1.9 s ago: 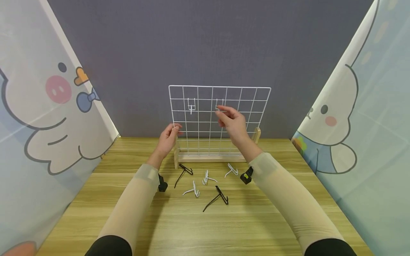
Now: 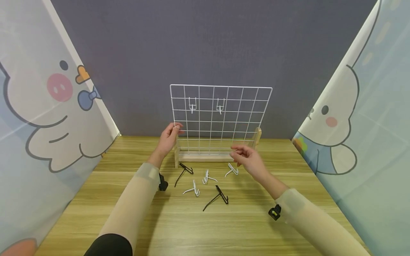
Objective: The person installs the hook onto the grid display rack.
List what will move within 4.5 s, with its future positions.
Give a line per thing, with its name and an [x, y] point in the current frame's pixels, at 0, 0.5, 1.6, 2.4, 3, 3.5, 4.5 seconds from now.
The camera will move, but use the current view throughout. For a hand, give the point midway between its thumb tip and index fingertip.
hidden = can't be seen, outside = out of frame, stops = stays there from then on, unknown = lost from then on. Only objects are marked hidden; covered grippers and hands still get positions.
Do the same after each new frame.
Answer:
right hand: [231, 153] [235, 164] [239, 173] stops

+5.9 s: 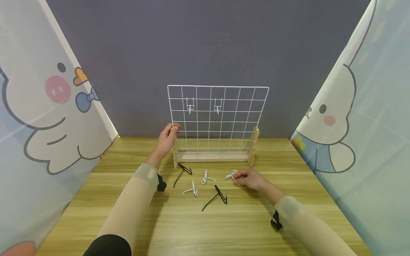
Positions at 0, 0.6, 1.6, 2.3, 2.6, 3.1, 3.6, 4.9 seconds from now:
white metal hook: [231, 175] [231, 175] [231, 175] [234, 173] [235, 169] [235, 160] [236, 148] [239, 130]
right hand: [234, 184] [234, 183] [234, 183] [236, 181] [236, 177] [236, 167] [238, 155] [240, 136]

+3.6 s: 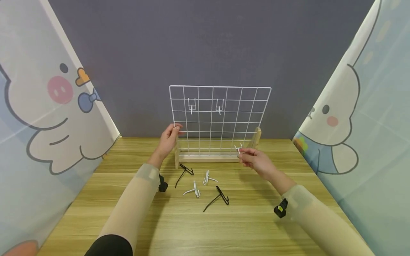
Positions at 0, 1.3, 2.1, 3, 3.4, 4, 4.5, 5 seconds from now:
white metal hook: [238, 149] [241, 131] [247, 117] [248, 105] stops
right hand: [239, 155] [242, 137] [247, 121] [248, 109] stops

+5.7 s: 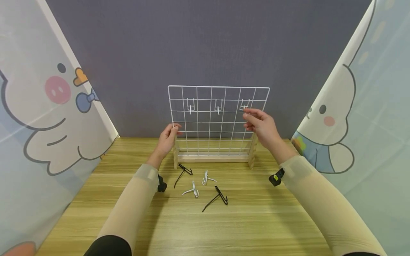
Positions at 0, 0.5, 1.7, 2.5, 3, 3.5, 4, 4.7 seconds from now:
right hand: [244, 112] [247, 115] [227, 170] [216, 176] [210, 176] [210, 180] stops

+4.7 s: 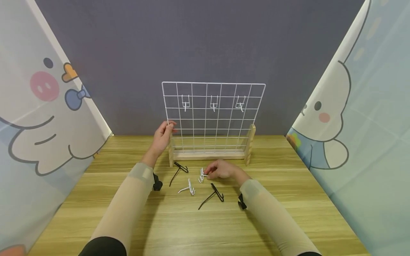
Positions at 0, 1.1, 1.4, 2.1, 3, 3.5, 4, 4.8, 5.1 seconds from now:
white metal hook: [202, 175] [203, 172] [204, 169] [206, 159] [208, 144] [204, 133] [200, 129] [199, 123] [199, 123]
right hand: [205, 180] [205, 177] [206, 174] [208, 164] [208, 151] [203, 139] [199, 134] [197, 128] [197, 127]

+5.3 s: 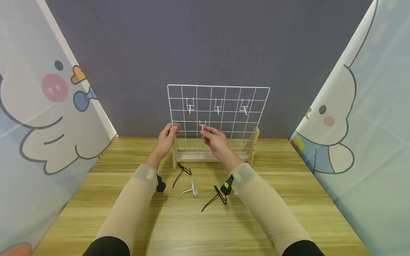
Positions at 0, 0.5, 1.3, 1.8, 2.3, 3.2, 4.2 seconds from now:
right hand: [200, 129] [200, 129] [199, 131] [198, 129] [200, 130] [208, 151] [222, 192]

